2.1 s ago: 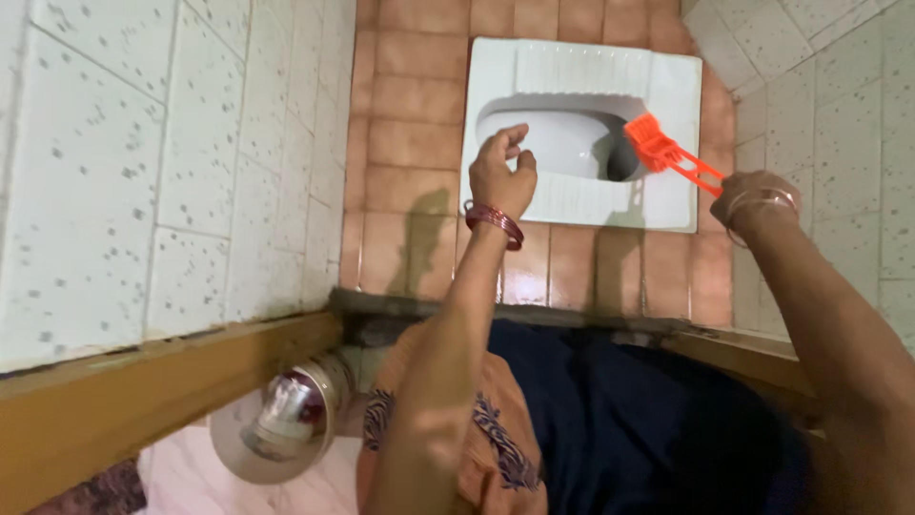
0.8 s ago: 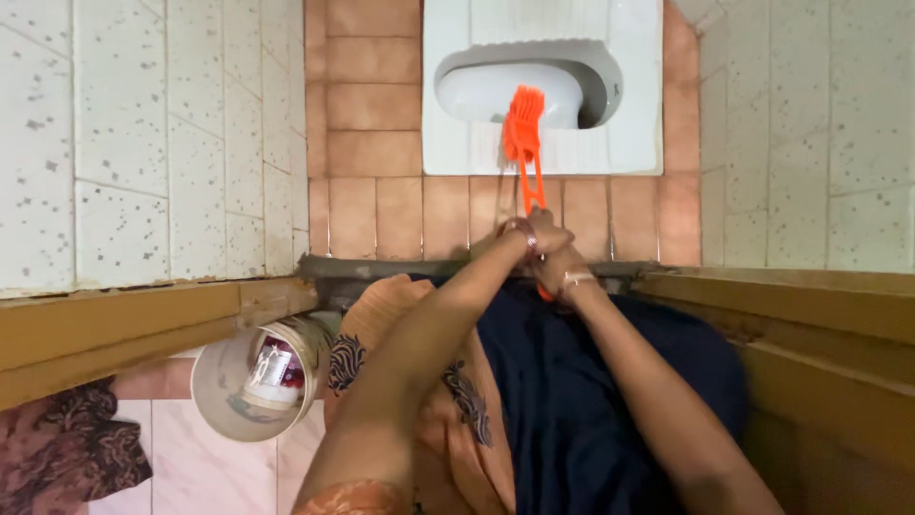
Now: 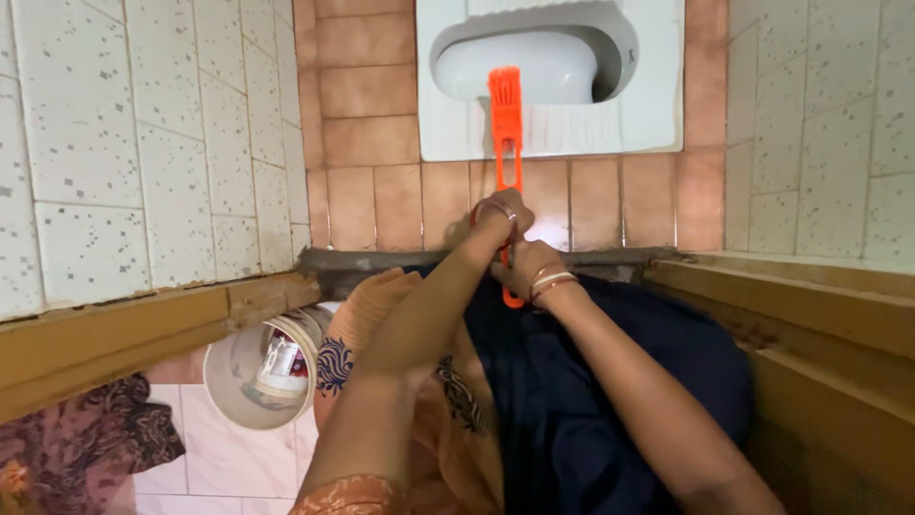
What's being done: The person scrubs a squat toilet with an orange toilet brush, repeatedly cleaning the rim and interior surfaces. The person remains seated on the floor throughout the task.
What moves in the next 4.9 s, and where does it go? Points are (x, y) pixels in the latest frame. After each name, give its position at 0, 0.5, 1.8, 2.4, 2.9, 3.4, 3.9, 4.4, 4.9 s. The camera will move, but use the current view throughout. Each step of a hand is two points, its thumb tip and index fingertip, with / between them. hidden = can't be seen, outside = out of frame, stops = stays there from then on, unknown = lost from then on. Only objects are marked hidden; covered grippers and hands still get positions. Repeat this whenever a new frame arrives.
orange toilet brush: (509, 166) (438, 151) (568, 41) (681, 122) (563, 188) (433, 194) (463, 198) (483, 178) (520, 192)
left hand: (527, 206)/(515, 202) (462, 191)/(451, 191) (561, 87)/(559, 86) (663, 200)/(664, 191) (524, 241)/(522, 232) (432, 245)/(429, 244) (480, 226)/(482, 229) (512, 218)/(513, 195) (573, 234)/(555, 241)
right hand: (493, 268)/(512, 259) (500, 254)/(513, 224) (526, 243)/(532, 200) (620, 153)/(624, 126) (561, 185)/(561, 167) (525, 194)/(523, 178) (478, 244)/(476, 237) (507, 238)/(508, 218) (545, 271)/(550, 260)

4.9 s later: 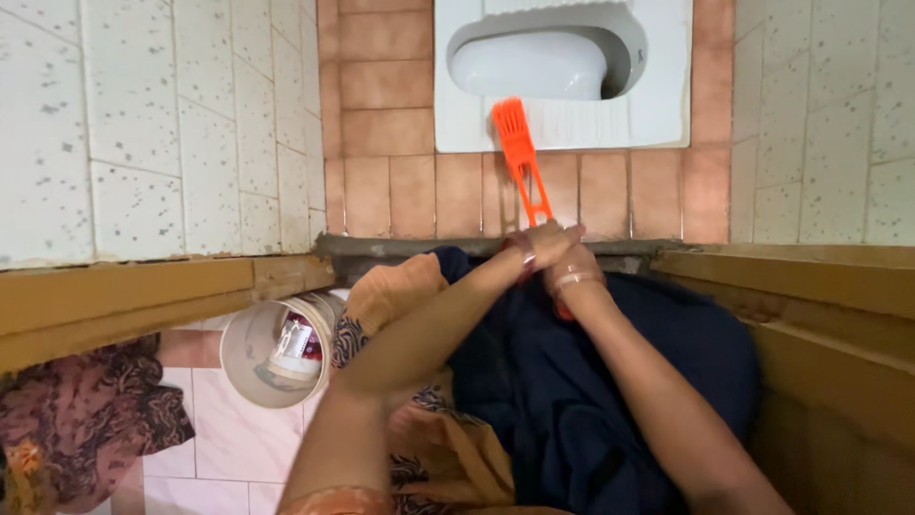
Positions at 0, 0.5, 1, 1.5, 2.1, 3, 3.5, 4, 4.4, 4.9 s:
orange toilet brush: (532, 189) (539, 167) (555, 170) (585, 164) (610, 187) (675, 188) (583, 173) (459, 188) (648, 193) (715, 170)
left hand: (582, 229)/(564, 238) (598, 199)/(572, 213) (619, 206)/(591, 214) (643, 209)/(637, 224) (665, 221)/(647, 231) (700, 239)/(686, 240) (649, 207)/(611, 222) (515, 210)/(505, 212) (481, 170)/(479, 177) (460, 161)/(460, 168)
right hand: (555, 264)/(560, 255) (560, 249)/(564, 250) (579, 258)/(580, 258) (613, 260)/(615, 260) (637, 270)/(639, 268) (700, 259)/(706, 236) (604, 257)/(608, 265) (515, 260)/(525, 244) (689, 253)/(705, 237) (719, 212)/(739, 232)

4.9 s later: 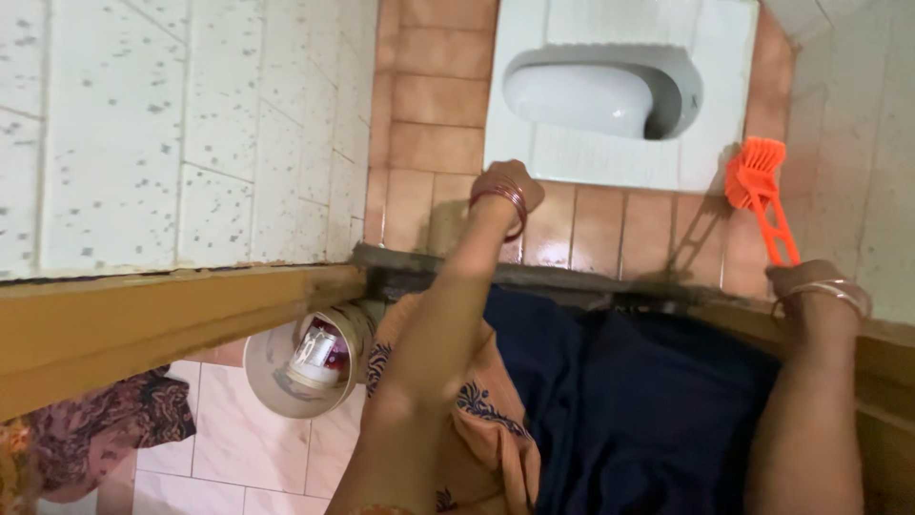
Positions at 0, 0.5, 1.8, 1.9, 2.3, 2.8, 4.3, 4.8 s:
orange toilet brush: (772, 226) (704, 75) (628, 55) (558, 45) (424, 107) (473, 141) (535, 222) (584, 193)
left hand: (524, 188)/(519, 194) (522, 180)/(516, 188) (521, 154)/(510, 165) (522, 130)/(512, 140) (527, 130)/(511, 127) (535, 194)/(528, 196) (583, 294)/(556, 304) (634, 298)/(597, 275)
right hand: (772, 268)/(789, 290) (696, 116)/(710, 135) (613, 89)/(623, 99) (559, 90)/(571, 91) (449, 181)/(461, 181) (501, 228)/(513, 231) (552, 317)/(569, 292) (569, 298)/(579, 282)

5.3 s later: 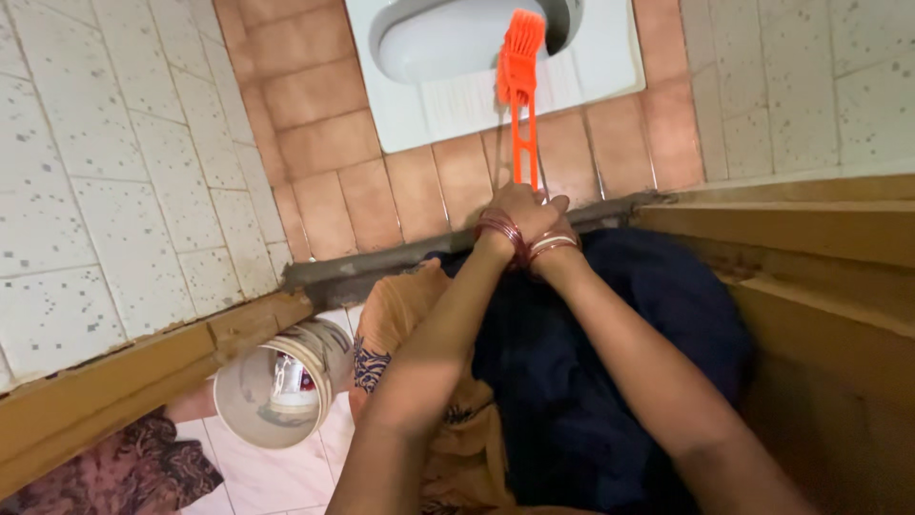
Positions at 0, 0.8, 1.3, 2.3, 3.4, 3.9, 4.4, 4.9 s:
orange toilet brush: (523, 126) (567, 113) (620, 123) (589, 131) (473, 28) (532, 1) (660, 78) (490, 188)
left hand: (568, 214)/(539, 221) (601, 190)/(578, 205) (627, 196)/(625, 207) (598, 188)/(583, 200) (492, 124)/(489, 125) (487, 127)/(478, 124) (487, 118)/(493, 114) (447, 114)/(454, 105)
right hand: (518, 239)/(524, 227) (559, 226)/(569, 214) (585, 237)/(594, 215) (560, 227)/(567, 214) (486, 96)/(509, 73) (570, 61)/(577, 71) (657, 169)/(675, 163) (537, 253)/(555, 232)

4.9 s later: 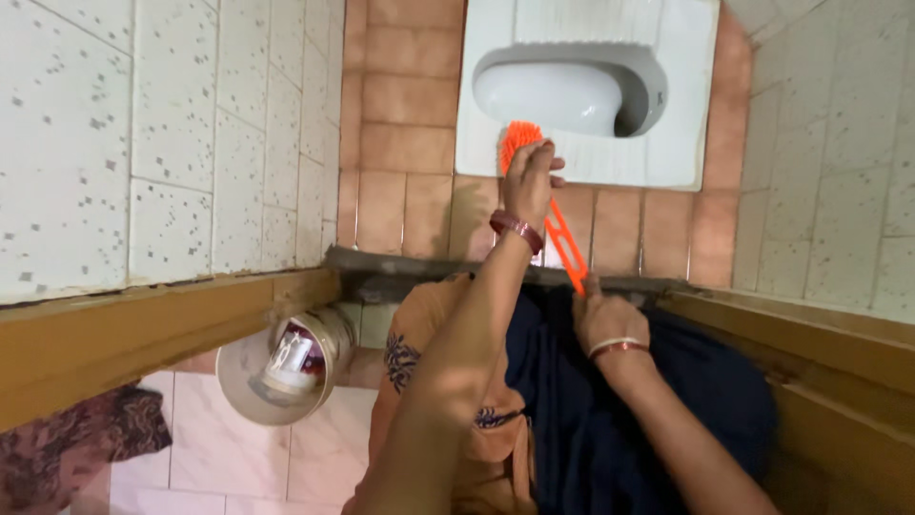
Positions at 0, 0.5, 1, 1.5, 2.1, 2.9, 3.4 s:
orange toilet brush: (556, 225) (697, 218) (754, 211) (764, 204) (602, 228) (537, 196) (500, 196)
left hand: (549, 150)/(553, 143) (559, 167)/(553, 156) (550, 173)/(543, 161) (556, 186)/(546, 169) (613, 227)/(596, 201) (599, 213)/(567, 197) (595, 210)/(567, 192)
right hand: (586, 294)/(602, 280) (747, 288)/(764, 294) (829, 274)/(833, 259) (789, 277)/(807, 278) (606, 302)/(628, 271) (538, 281)/(544, 279) (508, 285)/(517, 267)

